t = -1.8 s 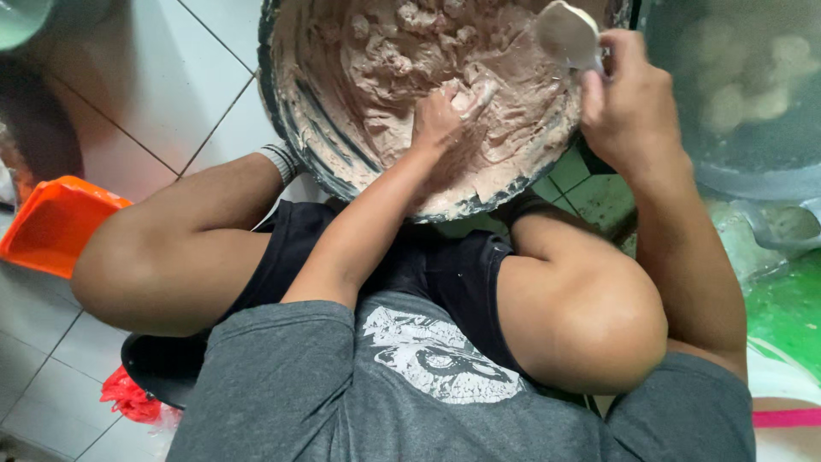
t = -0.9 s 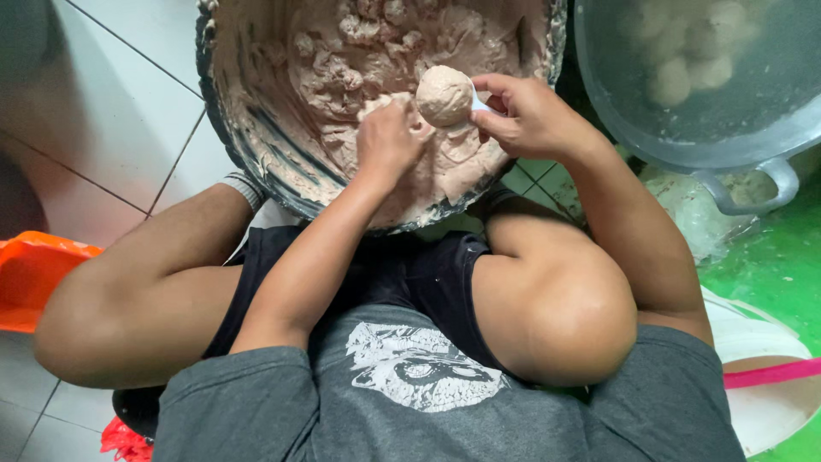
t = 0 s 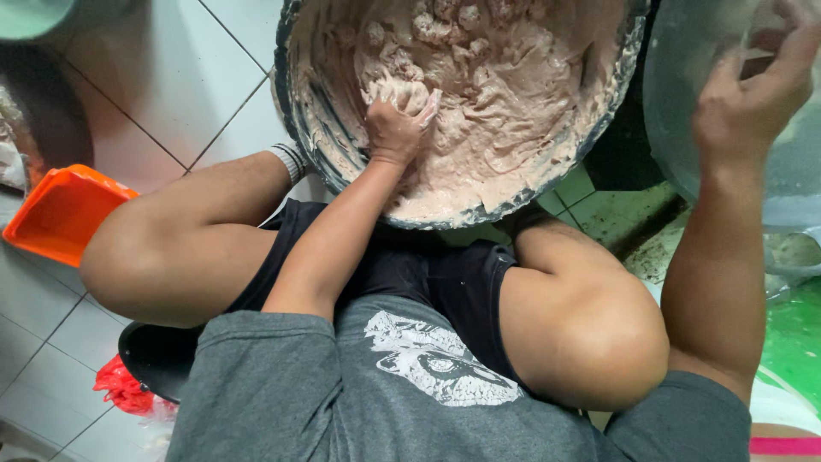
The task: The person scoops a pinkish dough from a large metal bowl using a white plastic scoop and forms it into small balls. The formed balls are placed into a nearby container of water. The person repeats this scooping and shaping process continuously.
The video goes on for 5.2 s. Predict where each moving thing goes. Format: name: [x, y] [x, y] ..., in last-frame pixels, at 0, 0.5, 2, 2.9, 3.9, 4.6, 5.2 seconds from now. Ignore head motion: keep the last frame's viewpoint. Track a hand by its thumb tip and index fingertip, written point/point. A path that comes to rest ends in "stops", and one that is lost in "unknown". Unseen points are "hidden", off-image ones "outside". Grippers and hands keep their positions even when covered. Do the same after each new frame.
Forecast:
white plastic scoop: [754, 36] [522, 95] [631, 58] [522, 102] [710, 107] [540, 86] [523, 117]
pink dough ball: [399, 94] [471, 116] hidden hidden hidden hidden hidden
pink dough ball: hidden hidden hidden hidden [432, 122] [484, 117] [496, 105]
left hand: [434, 98]/[410, 96] [484, 115]/[479, 103] [500, 141]/[482, 123] [495, 122]/[483, 87] [454, 134]/[441, 124] [499, 114]/[492, 106] [477, 125]/[475, 106]
right hand: [747, 57]/[767, 18] [539, 123]/[547, 96] [643, 99]/[650, 68] [542, 131]/[548, 108] [712, 149]/[746, 113] [557, 113]/[569, 83] [515, 127]/[503, 111]

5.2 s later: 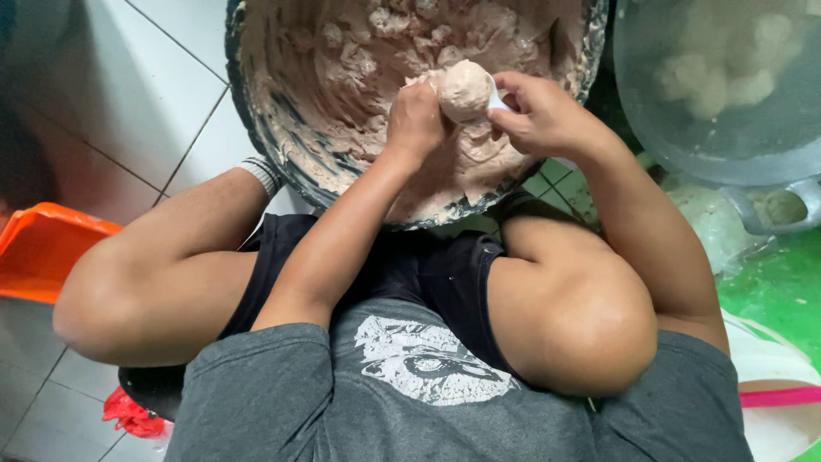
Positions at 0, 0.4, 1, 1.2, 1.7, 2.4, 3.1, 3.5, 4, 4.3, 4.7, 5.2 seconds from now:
white plastic scoop: [493, 99] [664, 131] [638, 23] outside [548, 5] [539, 27] [541, 41] [540, 40] [540, 43] [540, 43] [539, 47] [505, 50]
pink dough ball: [464, 90] [657, 22] hidden hidden hidden hidden hidden hidden hidden hidden hidden hidden
left hand: [449, 111]/[445, 91] [429, 92]/[411, 91] [473, 101]/[455, 78] [482, 95]/[469, 86] [456, 50]/[448, 53] [476, 83]/[459, 51] [460, 105]/[432, 98] [459, 80]/[459, 77] [485, 67]/[464, 62] [479, 85]/[455, 72] [482, 65]/[480, 52] [471, 71]/[472, 63]
right hand: [486, 111]/[472, 95] [646, 73]/[642, 55] [649, 58]/[664, 36] [620, 46]/[637, 22] [547, 32]/outside [550, 56]/[562, 20] [549, 69]/[562, 29] [550, 70]/[561, 30] [547, 71]/[558, 32] [548, 71]/[561, 32] [548, 73]/[556, 37] [534, 90]/[536, 50]

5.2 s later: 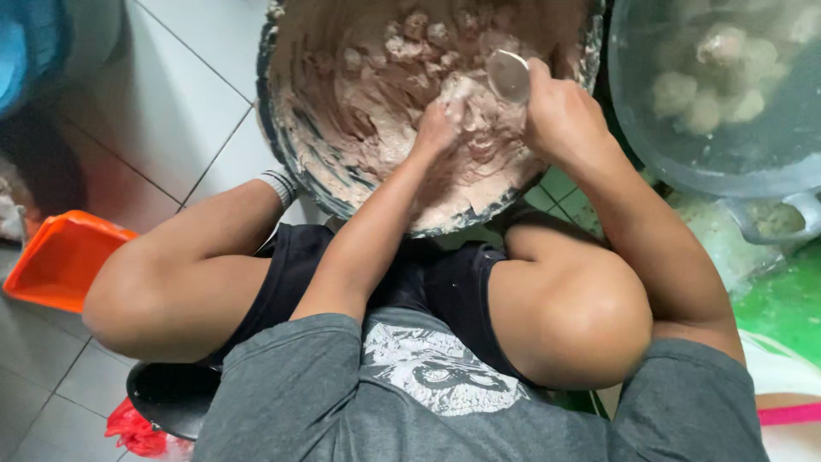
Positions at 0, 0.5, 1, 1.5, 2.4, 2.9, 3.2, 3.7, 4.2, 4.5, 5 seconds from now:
white plastic scoop: [509, 76] [498, 114] [586, 107] [703, 45] [573, 37] [517, 85] [518, 91] [522, 98] [529, 80] [509, 78] [482, 121]
pink dough ball: [458, 92] [473, 108] [561, 74] hidden hidden hidden hidden hidden hidden hidden hidden
pink dough ball: hidden hidden hidden hidden hidden hidden hidden hidden [393, 51] [423, 92] [454, 123]
left hand: [477, 97]/[477, 90] [468, 118]/[466, 103] [369, 100]/[351, 100] [407, 114]/[396, 124] [424, 109]/[407, 107] [432, 103]/[407, 109] [437, 115]/[421, 111] [436, 103]/[419, 101] [424, 63]/[407, 46] [444, 98]/[432, 86] [473, 143]/[458, 106]
right hand: [537, 112]/[538, 76] [503, 128]/[497, 109] [574, 117]/[563, 96] [673, 89]/[704, 57] [579, 69]/[594, 33] [534, 106]/[539, 67] [533, 116]/[538, 76] [539, 122]/[545, 79] [546, 109]/[555, 84] [528, 104]/[532, 75] [504, 149]/[500, 117]

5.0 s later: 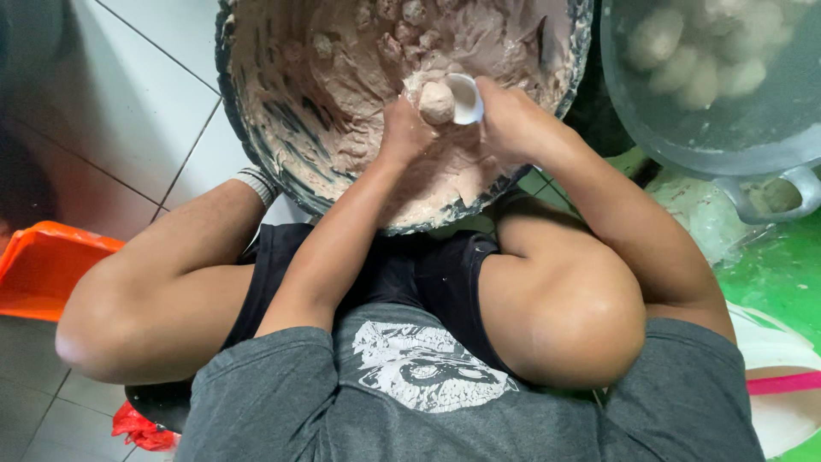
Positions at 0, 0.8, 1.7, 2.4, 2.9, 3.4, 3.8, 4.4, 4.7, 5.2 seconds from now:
white plastic scoop: [464, 99] outside [490, 37] [472, 98] outside outside [478, 67] [487, 103] [669, 33] [590, 27]
pink dough ball: hidden [381, 62] [437, 90] [441, 89] outside hidden hidden hidden hidden hidden
pink dough ball: hidden hidden hidden hidden hidden [331, 41] [424, 91] [450, 83] outside hidden
left hand: [456, 121]/[440, 83] [423, 67]/[399, 54] [462, 105]/[453, 68] [433, 108]/[431, 90] [379, 108]/[353, 104] [365, 26]/[341, 31] [447, 95]/[432, 80] [415, 94]/[398, 72] [398, 75]/[380, 76] [326, 32]/[307, 39]
right hand: [489, 128]/[483, 93] outside [517, 72]/[516, 21] [469, 113]/[457, 80] [675, 1]/outside outside [499, 91]/[499, 53] [479, 114]/[464, 71] [660, 46]/outside outside

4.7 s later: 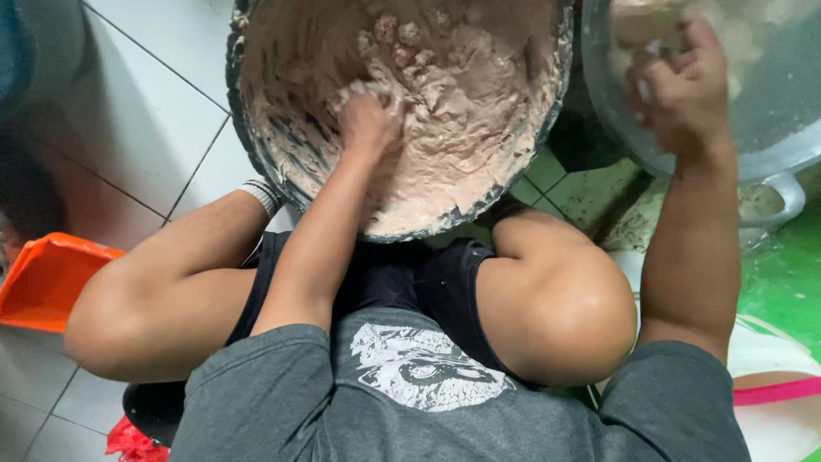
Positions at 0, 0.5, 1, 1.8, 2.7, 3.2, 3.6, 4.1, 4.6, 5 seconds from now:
white plastic scoop: [652, 54] [577, 49] [511, 45] [526, 93] [489, 88] [472, 86] [467, 123] [769, 52] outside [536, 54]
pink dough ball: hidden [308, 69] [430, 101] [491, 70] hidden hidden hidden hidden hidden hidden
pink dough ball: hidden hidden hidden hidden [356, 39] [426, 114] [443, 110] [785, 12] hidden hidden
left hand: [400, 95]/[382, 97] [332, 56]/[314, 62] [448, 92]/[442, 105] [364, 52]/[339, 40] [394, 44]/[381, 42] [444, 125]/[427, 99] [446, 126]/[437, 105] [438, 69]/[442, 46] [472, 81]/[459, 56] [473, 57]/[474, 36]
right hand: [644, 65]/[649, 21] [773, 4]/outside [536, 81]/[537, 61] [520, 103]/[501, 76] [753, 16]/[742, 9] [497, 110]/[495, 86] [466, 133]/[454, 110] [756, 66]/[784, 45] [721, 61]/[768, 23] [560, 85]/[575, 26]

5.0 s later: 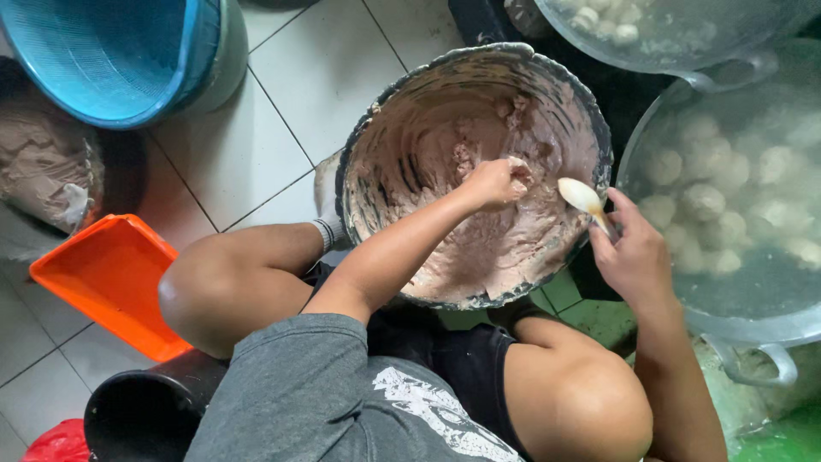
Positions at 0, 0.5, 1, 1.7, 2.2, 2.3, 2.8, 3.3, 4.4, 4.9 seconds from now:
white plastic scoop: [582, 199] [552, 197] [544, 194] [545, 184] [527, 211] [531, 218] [531, 218] [531, 218] [696, 210] [711, 235]
left hand: [525, 189]/[528, 174] [505, 163]/[512, 130] [478, 194]/[478, 168] [453, 199]/[454, 186] [443, 225]/[444, 217] [453, 237]/[452, 226] [500, 240]/[499, 236] [483, 246]/[488, 236] [481, 240]/[462, 225] [487, 205]/[475, 194]
right hand: [595, 227]/[613, 189] [567, 223]/[572, 192] [567, 210]/[561, 200] [576, 204]/[572, 183] [562, 214]/[564, 190] [565, 177]/[566, 140] outside [543, 192]/[554, 167] [702, 246]/[703, 240] [704, 264]/[715, 255]

